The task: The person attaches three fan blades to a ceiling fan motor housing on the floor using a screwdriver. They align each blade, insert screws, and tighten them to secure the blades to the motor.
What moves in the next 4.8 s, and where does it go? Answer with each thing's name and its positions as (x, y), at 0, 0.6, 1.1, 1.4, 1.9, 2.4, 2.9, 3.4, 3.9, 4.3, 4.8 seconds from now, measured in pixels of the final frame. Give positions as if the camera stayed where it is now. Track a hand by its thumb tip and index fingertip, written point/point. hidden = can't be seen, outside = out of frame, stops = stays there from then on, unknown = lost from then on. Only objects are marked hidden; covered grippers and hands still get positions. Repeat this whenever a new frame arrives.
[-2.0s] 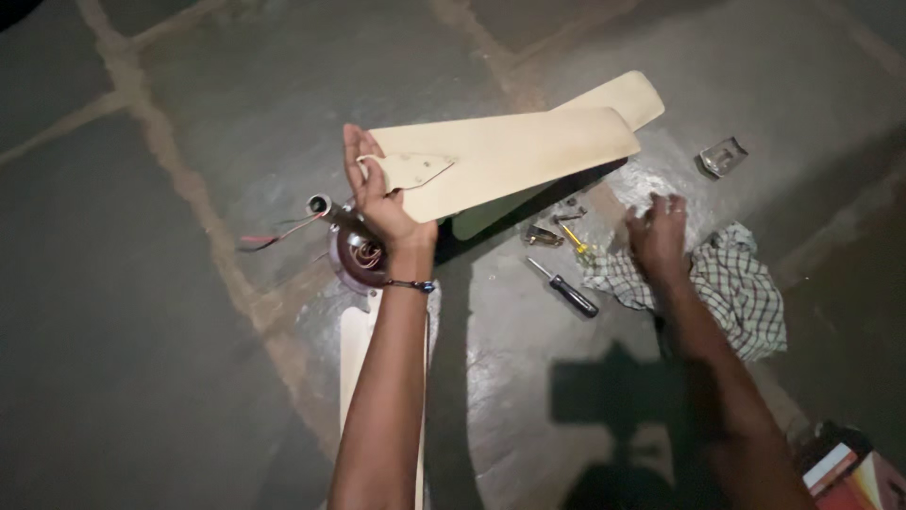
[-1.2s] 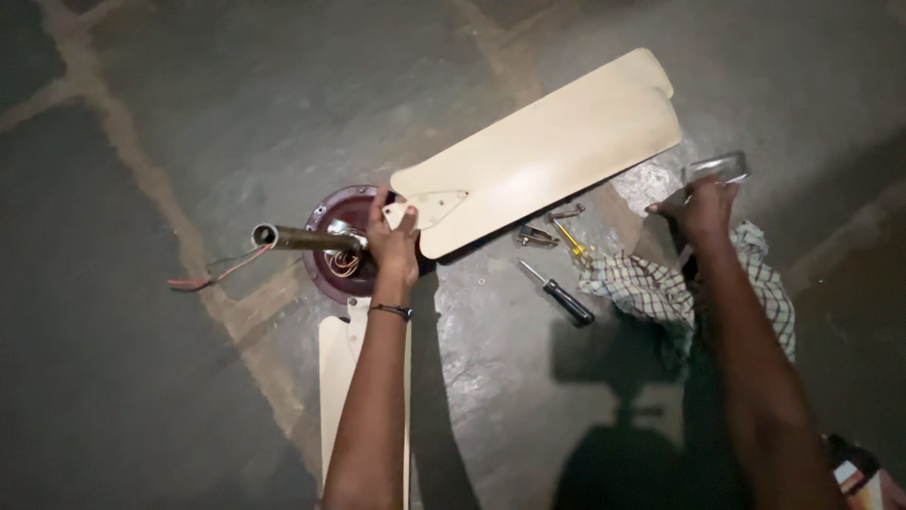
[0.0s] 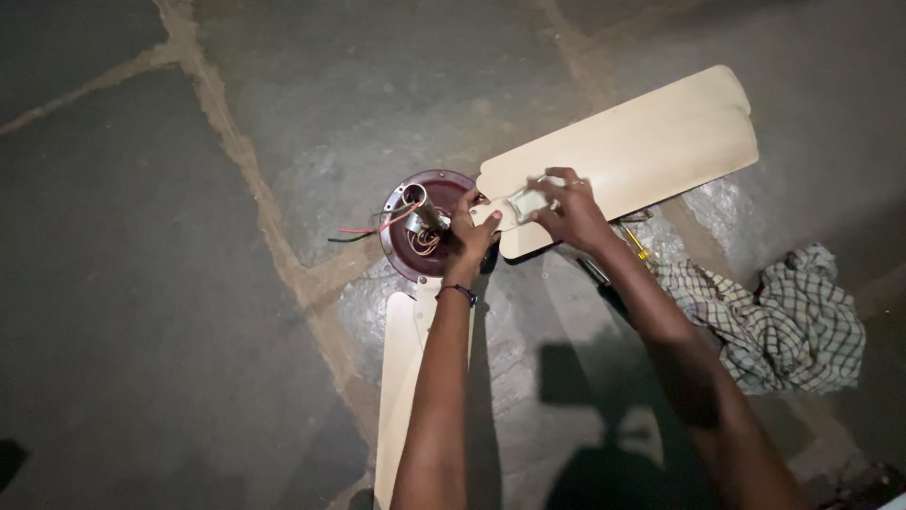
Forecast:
cream fan blade: (623, 170) (617, 171) (668, 168) (675, 170) (738, 166) (654, 193) (654, 193) (657, 193) (649, 195) (648, 196) (670, 184)
small rectangular metal plate: (531, 203) (553, 203) (585, 165) (589, 176) (619, 176) (607, 249) (553, 208) (546, 211) (537, 212) (536, 212) hidden
left hand: (500, 214)/(481, 190) (500, 217)/(482, 192) (511, 222)/(503, 199) (512, 219)/(505, 194) (455, 189)/(501, 191) (520, 211)/(513, 197) (519, 214)/(513, 202) (520, 211)/(515, 200) (516, 210)/(512, 201) (515, 211)/(510, 202) (484, 196)/(490, 184)
right hand: (534, 218)/(531, 184) (549, 226)/(555, 191) (577, 187)/(588, 140) (586, 199)/(587, 156) (638, 168)/(635, 167) (611, 262)/(603, 228) (559, 232)/(545, 189) (551, 234)/(534, 202) (550, 277)/(537, 202) (555, 231)/(545, 205) (590, 209)/(566, 202)

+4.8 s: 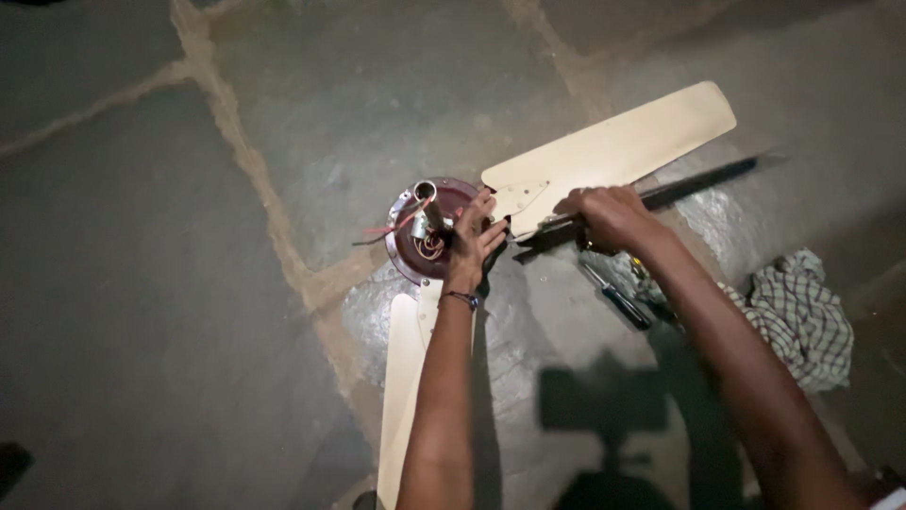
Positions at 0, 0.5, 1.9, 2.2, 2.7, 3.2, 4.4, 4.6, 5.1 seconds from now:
cream fan blade: (658, 197) (642, 176) (569, 148) (571, 144) (580, 139) stops
left hand: (479, 205)/(484, 194) (522, 235)/(508, 228) (496, 220)/(478, 222) (500, 219)/(481, 220) (507, 217)/(489, 218) stops
right hand: (582, 220)/(559, 212) (548, 216)/(533, 178) (615, 194)/(615, 188) (595, 211)/(599, 203) (522, 215)/(521, 208) (524, 219)/(520, 210) (522, 211)/(525, 207) stops

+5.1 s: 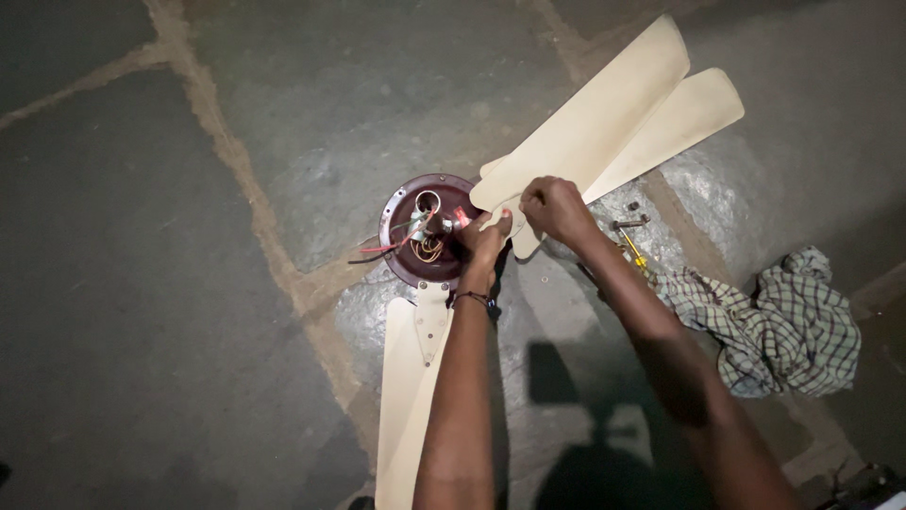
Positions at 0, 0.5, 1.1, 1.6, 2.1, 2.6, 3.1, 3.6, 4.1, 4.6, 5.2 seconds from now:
yellow screwdriver: (634, 252) (634, 252) (641, 240) (559, 222) (549, 214) (549, 213) (535, 209) (531, 207) (536, 208) (539, 204) (538, 212)
right hand: (524, 203)/(528, 200) (524, 203)/(530, 206) (633, 256)/(644, 250) (559, 226)/(550, 211) (560, 222)/(549, 207) (558, 218)/(551, 208) (550, 217)/(545, 206) (542, 209)/(542, 195) (537, 213)/(551, 203) (542, 198)/(554, 201) (556, 222)/(560, 219)

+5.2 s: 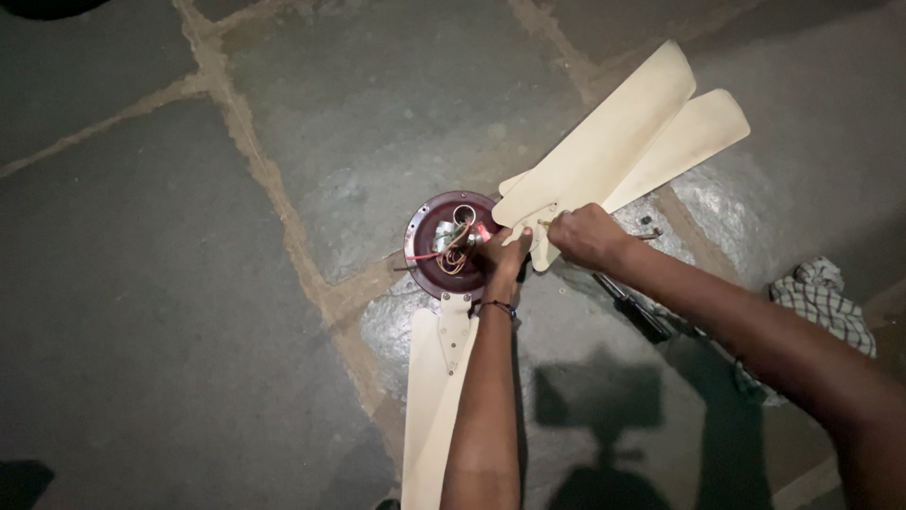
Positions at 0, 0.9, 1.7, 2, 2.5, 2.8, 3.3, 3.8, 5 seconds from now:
yellow screwdriver: (551, 222) (670, 210) (640, 225) (655, 221) (619, 227) (603, 205) (569, 201) (566, 201) (586, 214)
small metal screw: hidden hidden hidden hidden hidden (584, 220) (557, 210) stops
left hand: (531, 234)/(515, 231) (520, 228)/(502, 228) (514, 228)/(494, 228) (514, 227)/(495, 227) (520, 228)/(506, 228) (522, 232)/(504, 228) (525, 235)/(519, 227) stops
right hand: (568, 235)/(572, 232) (651, 219)/(654, 217) (625, 235)/(629, 225) (635, 225)/(646, 224) (617, 243)/(628, 239) (587, 219)/(590, 211) (559, 216)/(560, 207) (561, 217)/(561, 206) (590, 230)/(578, 200)

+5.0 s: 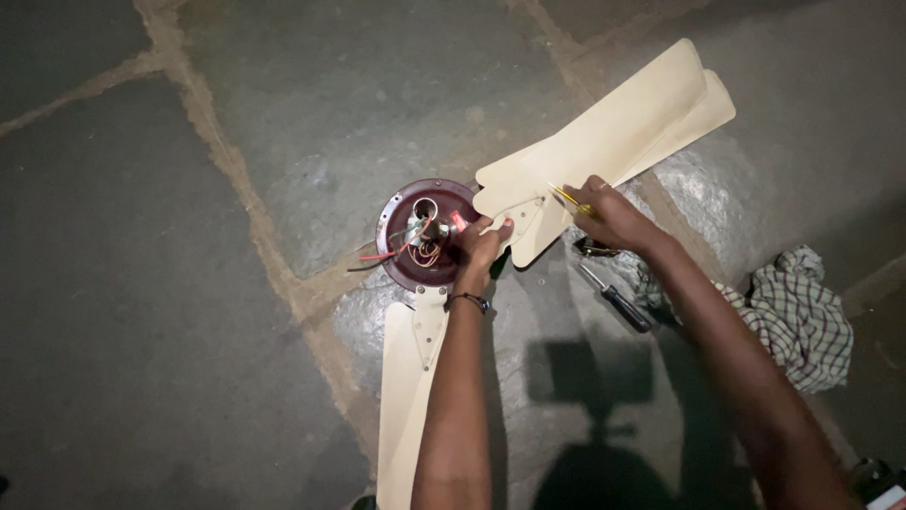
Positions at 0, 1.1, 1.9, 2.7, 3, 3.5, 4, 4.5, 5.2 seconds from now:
right hand: (577, 217)/(564, 186) (586, 210)/(575, 200) (589, 206)/(571, 199) (593, 200)/(569, 196) (588, 202)/(574, 196) stops

